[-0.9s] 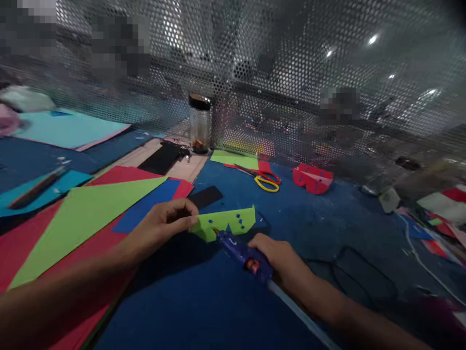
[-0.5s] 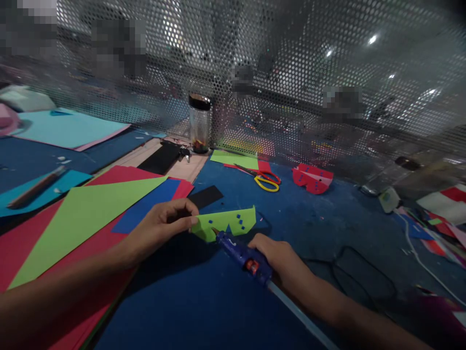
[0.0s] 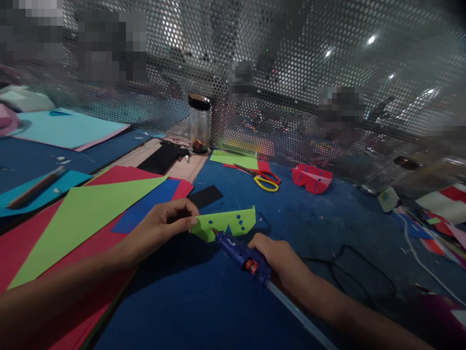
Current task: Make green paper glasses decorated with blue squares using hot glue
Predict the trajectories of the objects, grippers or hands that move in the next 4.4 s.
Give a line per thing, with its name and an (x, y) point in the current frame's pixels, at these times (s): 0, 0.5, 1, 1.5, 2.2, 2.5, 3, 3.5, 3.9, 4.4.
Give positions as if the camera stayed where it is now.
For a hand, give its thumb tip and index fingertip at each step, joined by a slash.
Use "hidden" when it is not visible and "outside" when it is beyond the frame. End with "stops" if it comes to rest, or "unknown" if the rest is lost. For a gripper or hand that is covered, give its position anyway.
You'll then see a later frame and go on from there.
green paper glasses: (224, 222) (224, 222) (224, 221) (223, 220) (223, 221) (224, 221) (225, 235) (224, 240) stops
blue hot glue gun: (245, 258) (245, 258) (245, 258) (248, 251) (250, 249) (254, 244) (275, 220) (263, 194) (253, 199) (252, 202)
left hand: (201, 217)/(196, 224) (200, 217)/(195, 224) (200, 216)/(195, 223) (201, 216)/(195, 223) (201, 217)/(195, 223) (201, 217)/(195, 224) (203, 223)/(197, 229) (201, 225)/(194, 233) stops
right hand: (253, 269)/(249, 263) (255, 270)/(251, 264) (254, 271)/(251, 262) (249, 265)/(248, 258) (241, 262)/(256, 263) (242, 265)/(250, 263) (256, 242)/(261, 244) (250, 208)/(257, 209) (244, 214)/(252, 217) (244, 213)/(250, 214)

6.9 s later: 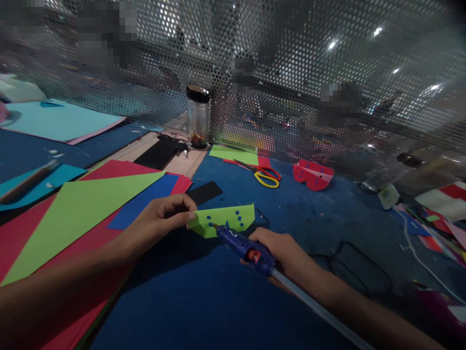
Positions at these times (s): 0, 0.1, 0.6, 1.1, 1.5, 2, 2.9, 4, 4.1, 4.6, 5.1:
right hand: (253, 265)/(248, 257) (257, 265)/(249, 258) (256, 268)/(247, 260) (255, 268)/(246, 261) (253, 266)/(245, 261) (251, 265)/(245, 257) (248, 263)/(247, 255) (258, 266)/(256, 263) stops

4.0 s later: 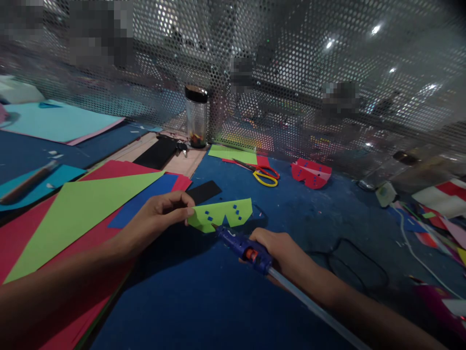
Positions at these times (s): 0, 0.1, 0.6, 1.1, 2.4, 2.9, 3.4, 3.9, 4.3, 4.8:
green paper glasses: (221, 213) (221, 213) (221, 213) (221, 212) (225, 229) (224, 238) (223, 237) (223, 236) (223, 236) (222, 229)
blue hot glue gun: (245, 249) (245, 249) (245, 249) (246, 249) (273, 209) (283, 190) (271, 201) (268, 203) (267, 204) (271, 200)
left hand: (197, 207)/(191, 217) (197, 207)/(192, 217) (197, 208)/(192, 216) (197, 207)/(191, 215) (201, 217)/(195, 224) (199, 222)/(191, 230) (198, 222)/(188, 230) (199, 221)/(189, 230) (199, 220)/(190, 229) (197, 215)/(190, 224)
right hand: (257, 263)/(255, 260) (257, 262)/(256, 260) (258, 263)/(258, 260) (252, 261)/(257, 258) (264, 231)/(265, 239) (271, 203)/(273, 215) (261, 216)/(268, 219) (259, 216)/(268, 221) (257, 217)/(265, 219) (260, 213)/(266, 215)

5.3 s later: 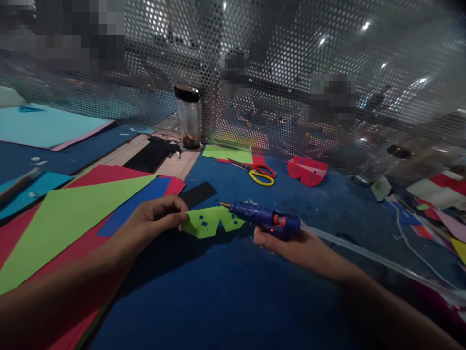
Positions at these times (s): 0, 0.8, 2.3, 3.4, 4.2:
blue hot glue gun: (267, 219) (247, 251) (242, 266) (243, 264) (245, 263)
right hand: (252, 237)/(257, 238) (250, 265)/(247, 257) (265, 250)/(251, 256) (262, 248)/(251, 252) (263, 250)/(251, 252)

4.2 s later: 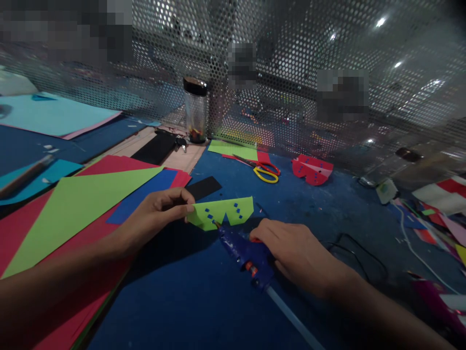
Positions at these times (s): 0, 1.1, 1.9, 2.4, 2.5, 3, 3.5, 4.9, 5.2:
blue hot glue gun: (248, 257) (251, 248) (248, 243) (246, 243) (246, 243) (247, 243) (247, 242) (295, 210) (296, 214)
right hand: (266, 245)/(253, 246) (265, 247)/(251, 244) (257, 252)/(246, 245) (254, 253)/(245, 246) (255, 252)/(245, 245) (255, 254)/(245, 246) (257, 254)/(247, 247) (298, 219)/(294, 207) (291, 219)/(292, 210)

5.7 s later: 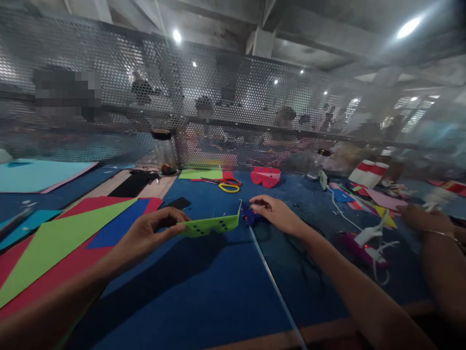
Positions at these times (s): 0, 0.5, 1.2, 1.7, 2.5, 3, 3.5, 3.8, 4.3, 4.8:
green paper glasses: (211, 226) (216, 235) (213, 237) (212, 236) (212, 237) (212, 237) (212, 237) (211, 236) (220, 204) (266, 164)
left hand: (188, 226)/(184, 229) (192, 231)/(187, 236) (194, 231)/(197, 230) (189, 225)/(189, 226) (190, 226)/(189, 229) (191, 227)/(189, 230) (190, 227)/(189, 229) (189, 226)/(189, 227) (181, 214)/(181, 206) (185, 216)/(185, 211)
right hand: (253, 207)/(249, 203) (245, 209)/(242, 210) (241, 227)/(233, 228) (242, 225)/(235, 225) (240, 226)/(234, 227) (240, 226)/(233, 228) (240, 226)/(232, 225) (240, 227)/(232, 228) (249, 207)/(243, 207) (283, 170)/(278, 169)

